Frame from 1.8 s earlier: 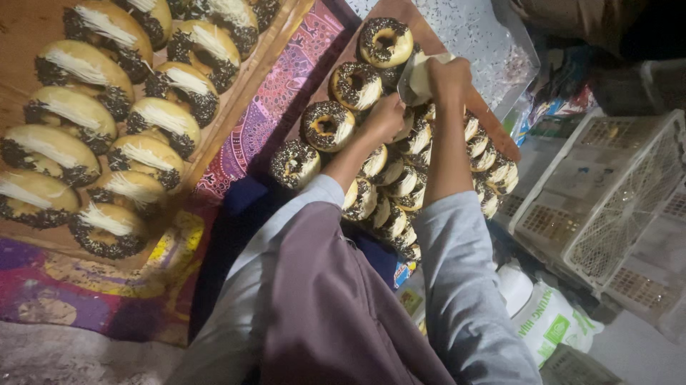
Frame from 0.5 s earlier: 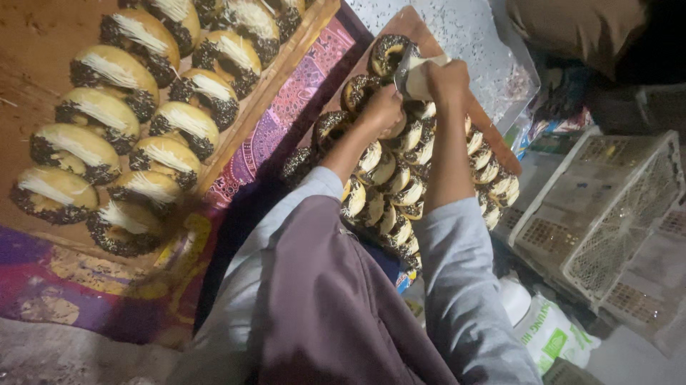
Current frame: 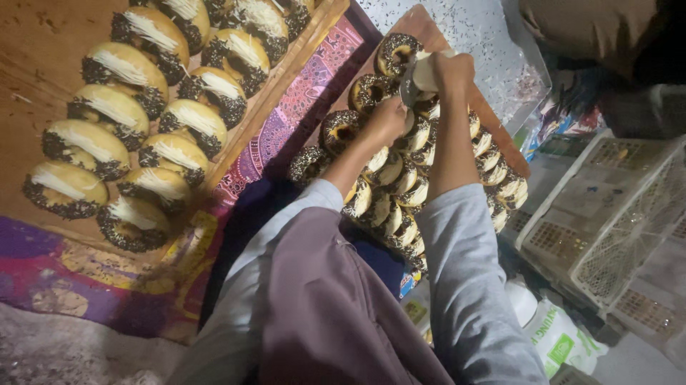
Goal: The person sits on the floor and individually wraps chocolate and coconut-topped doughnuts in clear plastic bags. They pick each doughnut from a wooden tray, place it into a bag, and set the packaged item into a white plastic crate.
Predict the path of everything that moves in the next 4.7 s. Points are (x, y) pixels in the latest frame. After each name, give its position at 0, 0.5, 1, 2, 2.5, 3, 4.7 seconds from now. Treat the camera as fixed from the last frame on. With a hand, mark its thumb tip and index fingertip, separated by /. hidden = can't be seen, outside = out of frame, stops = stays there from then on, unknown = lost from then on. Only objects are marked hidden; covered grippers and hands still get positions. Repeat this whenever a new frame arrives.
small metal grater: (408, 83) (370, 51) outside (412, 26) (406, 38) (387, 68) (401, 29)
block of cheese: (428, 72) (454, 69) (460, 76) (434, 36) (427, 35) (443, 39) (452, 90)
left hand: (404, 106)/(411, 109) (355, 100)/(360, 93) (357, 25)/(356, 33) (401, 54)/(403, 62) (397, 67)/(399, 73) (370, 96)/(371, 107) (378, 78)/(378, 79)
right hand: (437, 54)/(449, 62) (466, 54)/(458, 55) (472, 61)/(460, 59) (440, 26)/(447, 30) (436, 23)/(446, 29) (446, 30)/(444, 36) (466, 102)/(463, 99)

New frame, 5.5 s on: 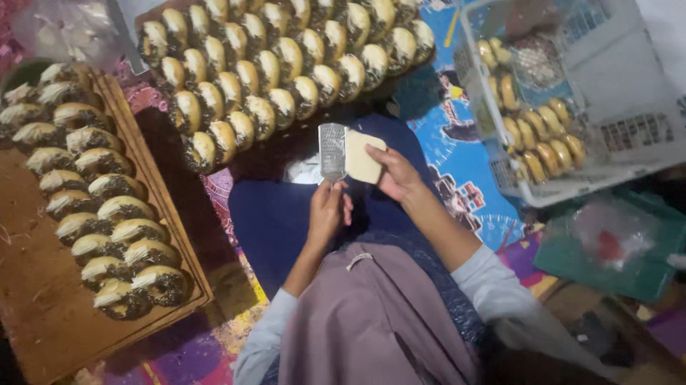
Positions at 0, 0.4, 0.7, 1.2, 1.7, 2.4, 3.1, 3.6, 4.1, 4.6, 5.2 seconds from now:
small metal grater: (332, 152) (405, 141) hidden hidden hidden hidden hidden hidden hidden hidden hidden
block of cheese: (364, 156) (420, 130) (446, 98) hidden hidden hidden hidden hidden hidden hidden hidden
thin bunch of clear bags with green print: (307, 171) (307, 171) (307, 171) (307, 171) (307, 171) (307, 171) (307, 171) (311, 178) (264, 194) (216, 219) (223, 213)
left hand: (338, 183)/(347, 188) (401, 177)/(403, 182) (382, 152)/(385, 161) (353, 171)/(341, 169) (342, 187)/(336, 188) (390, 183)/(386, 185) (393, 193)/(387, 208) (304, 193)/(310, 193) (251, 203)/(257, 200) (225, 221)/(223, 221) (222, 235)/(222, 225)
right hand: (370, 148)/(358, 144) (430, 124)/(420, 118) (448, 84)/(444, 81) (408, 42)/(402, 45) (450, 137)/(451, 137) (479, 133)/(479, 131) (484, 171)/(490, 155) (329, 174)/(340, 157) (276, 194)/(273, 191) (238, 207)/(236, 205) (245, 205)/(241, 200)

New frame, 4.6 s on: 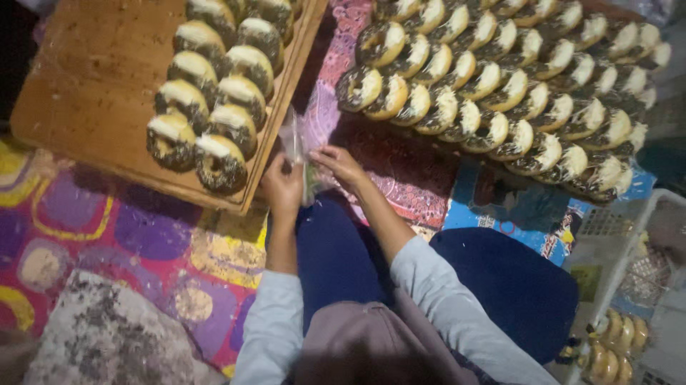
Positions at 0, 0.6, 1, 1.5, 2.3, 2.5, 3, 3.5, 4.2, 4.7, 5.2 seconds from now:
thin bunch of clear bags with green print: (300, 158) (315, 162) (265, 188) (317, 207) (271, 225) (266, 202) (381, 187) (400, 173) stops
large pack of clear bags with green print: outside outside outside outside outside outside outside outside outside outside (492, 174)
left hand: (299, 163)/(296, 161) (283, 172)/(289, 162) (252, 223)/(249, 204) (288, 236)/(287, 224) (257, 210)/(256, 205) (269, 197)/(268, 190) (372, 168)/(371, 167) (478, 174)/(470, 175) (480, 166)/(471, 165) (506, 185)/(498, 181) (442, 169)/(457, 157)
right hand: (313, 157)/(310, 152) (326, 165)/(323, 155) (374, 164)/(381, 149) (327, 143)/(330, 131) (302, 196)/(316, 162) (311, 213)/(313, 171) (518, 192)/(510, 184) (674, 28)/(684, 27) (656, 11)/(668, 3) outside (530, 200)/(548, 177)

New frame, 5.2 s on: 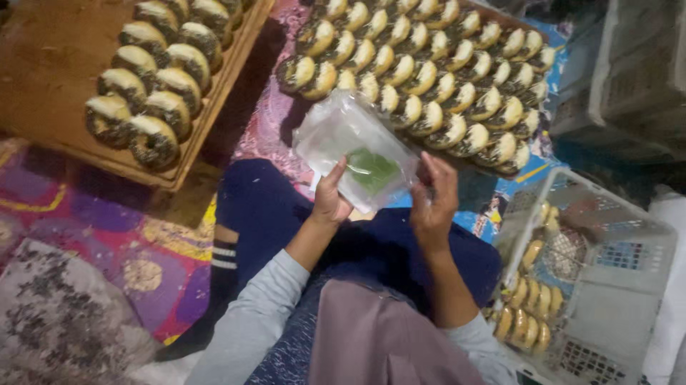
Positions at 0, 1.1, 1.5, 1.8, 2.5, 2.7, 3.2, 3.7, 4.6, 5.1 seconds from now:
large pack of clear bags with green print: (356, 150) (295, 165) (175, 105) (26, 76) hidden hidden hidden hidden hidden hidden
stack of clear bags with green print: hidden hidden (402, 137) (376, 171) (364, 190) (310, 208) (280, 226) (272, 221) (280, 235) (277, 233)
loose clear bag with green print: hidden hidden (321, 130) (293, 222) hidden hidden hidden hidden hidden hidden
left hand: (343, 158)/(361, 148) (265, 175)/(295, 156) (162, 123)/(170, 111) (13, 81)/(8, 78) (20, 106)/outside (252, 194)/(248, 185) (283, 218)/(265, 203) (264, 210)/(262, 200) (266, 223)/(260, 219) (267, 224)/(264, 221)
right hand: (409, 181)/(421, 157) (337, 175)/(330, 160) (414, 162)/(416, 158) (390, 187)/(391, 180) (382, 206)/(382, 197) (335, 216)/(334, 208) (307, 231)/(300, 219) (284, 211)/(287, 193) (300, 241)/(300, 229) (300, 238)/(303, 226)

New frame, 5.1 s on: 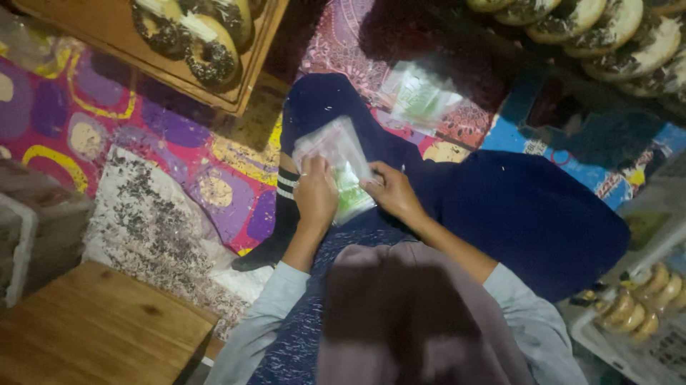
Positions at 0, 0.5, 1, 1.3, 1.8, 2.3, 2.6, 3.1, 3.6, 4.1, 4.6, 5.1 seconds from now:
stack of clear bags with green print: (337, 169) (432, 148) (446, 133) (427, 125) (423, 108) stops
single clear plastic bag: hidden (376, 82) (409, 58) (416, 81) (457, 108) (436, 90) (411, 103) (357, 114) (326, 38) (267, 26) (322, 53) (388, 111)
doughnut with chocolate sprinkles and white shreds: outside outside outside outside outside outside outside outside outside outside (377, 77) (389, 95)
left hand: (328, 166)/(324, 162) (377, 86)/(367, 67) (387, 64)/(387, 59) (387, 80)/(391, 75) (419, 105)/(419, 99) (419, 98)/(419, 64) (401, 95)/(407, 88) (363, 68)/(360, 59) (300, 14)/(290, 2) (250, 12)/outside (300, 48)/(335, 6) (393, 139)/(391, 124)
right hand: (364, 183)/(368, 168) (448, 172)/(449, 163) (463, 159)/(468, 147) (437, 127)/(469, 98) (440, 127)/(438, 115) (450, 55)/(448, 21) (431, 100)/(430, 87) (398, 104)/(385, 87) (376, 34)/(377, 19) outside (375, 112)/(411, 48) (396, 124)/(414, 76)

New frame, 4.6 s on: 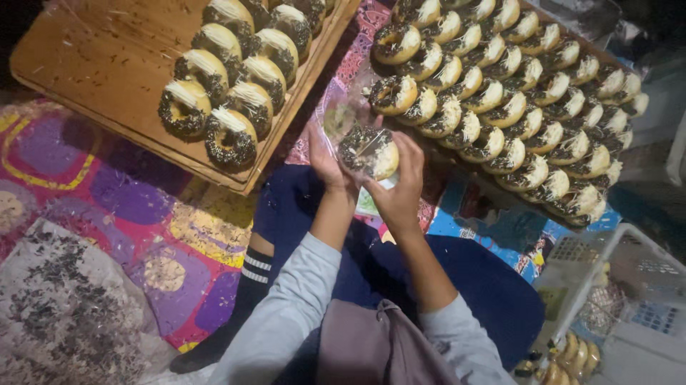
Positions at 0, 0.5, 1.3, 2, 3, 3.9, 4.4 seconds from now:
single clear plastic bag: (352, 130) (389, 173) (334, 220) (343, 223) (416, 204) (447, 211) (447, 211)
doughnut with chocolate sprinkles and white shreds: (370, 153) (377, 166) (325, 225) (339, 224) (415, 202) (447, 211) (447, 211)
left hand: (306, 127)/(337, 104) (372, 201)/(371, 189) (296, 209)/(301, 204) (328, 229)/(315, 206) (384, 179)/(382, 166) (380, 163)/(385, 154) (392, 156)/(387, 147)
right hand: (363, 178)/(394, 137) (378, 188)/(393, 155) (333, 223)/(333, 214) (346, 242)/(348, 212) (425, 192)/(419, 192) (409, 167)/(416, 159) (394, 174)/(400, 159)

